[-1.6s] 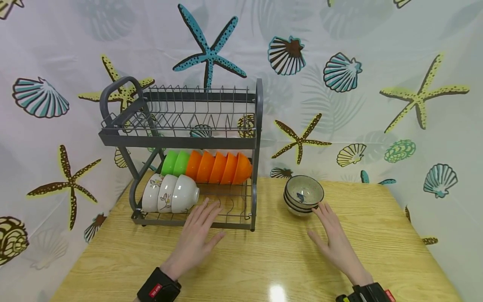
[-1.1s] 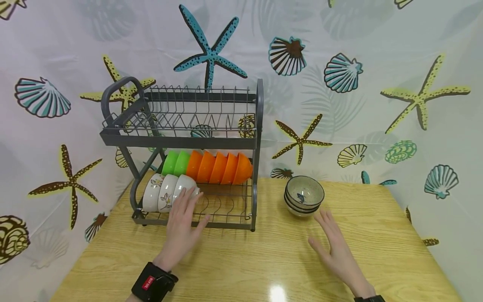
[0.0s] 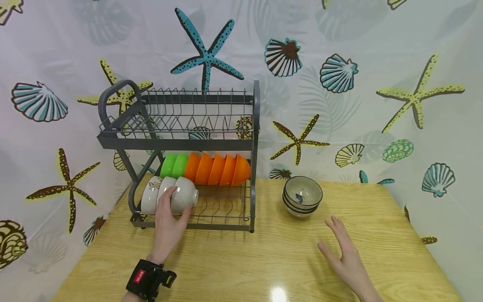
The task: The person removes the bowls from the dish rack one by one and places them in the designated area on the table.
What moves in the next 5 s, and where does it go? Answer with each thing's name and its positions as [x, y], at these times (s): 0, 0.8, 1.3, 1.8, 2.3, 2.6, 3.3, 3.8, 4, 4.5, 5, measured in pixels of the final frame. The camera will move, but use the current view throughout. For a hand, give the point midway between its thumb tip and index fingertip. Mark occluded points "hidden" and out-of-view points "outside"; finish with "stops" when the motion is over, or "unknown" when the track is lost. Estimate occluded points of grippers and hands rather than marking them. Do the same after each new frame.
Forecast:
white bowl with dark rim: [184, 195] [185, 194] [187, 194] [188, 194] [188, 194] [191, 194] [199, 198] [211, 207] [217, 211] [229, 222] [242, 233]
left hand: [187, 195] [187, 194] [189, 194] [190, 197] [190, 196] [192, 198] [200, 207] [213, 219] [218, 224] [230, 237] [240, 250]
right hand: [318, 227] [316, 228] [316, 228] [317, 229] [317, 229] [317, 229] [317, 228] [313, 228] [311, 227] [303, 229] [288, 236]

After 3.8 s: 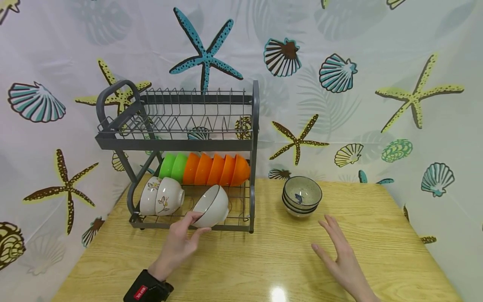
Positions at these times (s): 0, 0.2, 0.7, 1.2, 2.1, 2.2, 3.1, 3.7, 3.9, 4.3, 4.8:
white bowl with dark rim: [211, 207] [216, 211] [228, 223] [241, 234] [255, 249] [256, 249] [262, 254] [272, 250] [281, 243] [297, 226] [305, 207]
left hand: [212, 220] [217, 225] [229, 238] [239, 251] [251, 264] [251, 264] [254, 268] [255, 258] [251, 251] [248, 251] [246, 251]
right hand: [313, 228] [310, 228] [302, 229] [288, 236] [266, 260] [266, 261] [270, 269] [278, 266] [287, 259] [301, 242] [308, 223]

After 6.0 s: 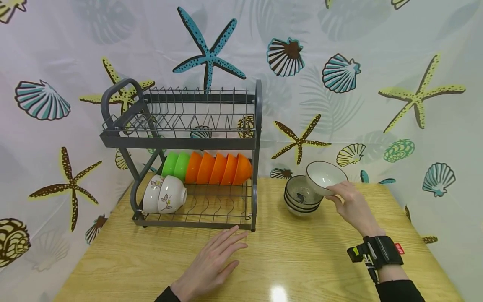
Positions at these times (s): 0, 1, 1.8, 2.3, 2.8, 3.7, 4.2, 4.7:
white bowl with dark rim: [326, 180] [341, 194] [339, 201] stops
left hand: [244, 249] [243, 250] [238, 241] [214, 216] [194, 204] [178, 193] [172, 189] [176, 187]
right hand: [324, 193] [336, 203] [331, 212] [332, 213] [325, 223] [314, 239] [307, 245] [302, 247]

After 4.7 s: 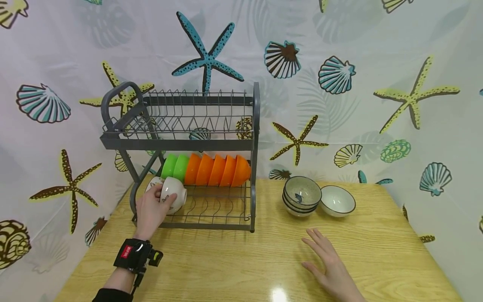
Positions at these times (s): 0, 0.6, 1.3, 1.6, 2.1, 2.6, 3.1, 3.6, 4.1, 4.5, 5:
white bowl with leaf pattern: [173, 195] [174, 195] [178, 195] [182, 197] [192, 199] [202, 203] [219, 213] [238, 233] [253, 250] [259, 257] [260, 258]
left hand: [176, 188] [177, 190] [180, 194] [184, 196] [193, 203] [205, 214] [223, 230] [237, 251] [248, 270] [249, 274] [251, 275]
right hand: [300, 246] [300, 246] [301, 244] [301, 244] [299, 243] [302, 243] [299, 241] [294, 241] [281, 251] [272, 262] [272, 273]

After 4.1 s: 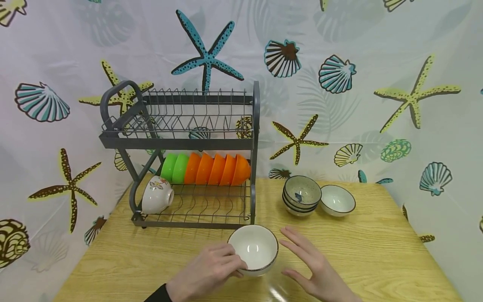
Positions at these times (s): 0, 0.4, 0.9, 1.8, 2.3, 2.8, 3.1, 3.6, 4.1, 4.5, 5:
white bowl with leaf pattern: [253, 250] [258, 256] [260, 258] [275, 256] [294, 246] [322, 229] [336, 219] [348, 200] [346, 193] [341, 194] [339, 198]
left hand: [247, 269] [249, 273] [250, 274] [250, 269] [245, 259] stops
right hand: [281, 250] [271, 262] [271, 272] [284, 273] [300, 263] [324, 249] [336, 238] [346, 218] [342, 207] [338, 204] [333, 208]

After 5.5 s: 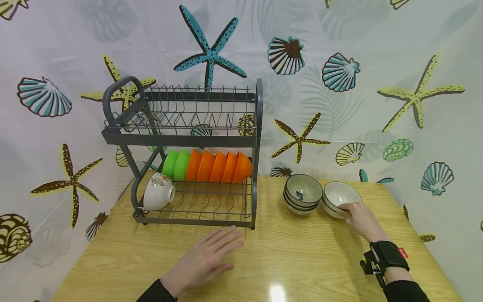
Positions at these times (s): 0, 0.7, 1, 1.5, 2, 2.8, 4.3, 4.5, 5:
white bowl with colorful flowers: [158, 192] [158, 192] [158, 192] [158, 192] [158, 192] [159, 191] [166, 187] [172, 187] [194, 195]
left hand: [240, 250] [215, 216] [203, 208] [186, 197] [168, 190] [161, 183] [168, 183] [175, 186] [196, 199]
right hand: [334, 209] [332, 209] [334, 208] [332, 213] [325, 221] [320, 223] [320, 223] [319, 223] [315, 222]

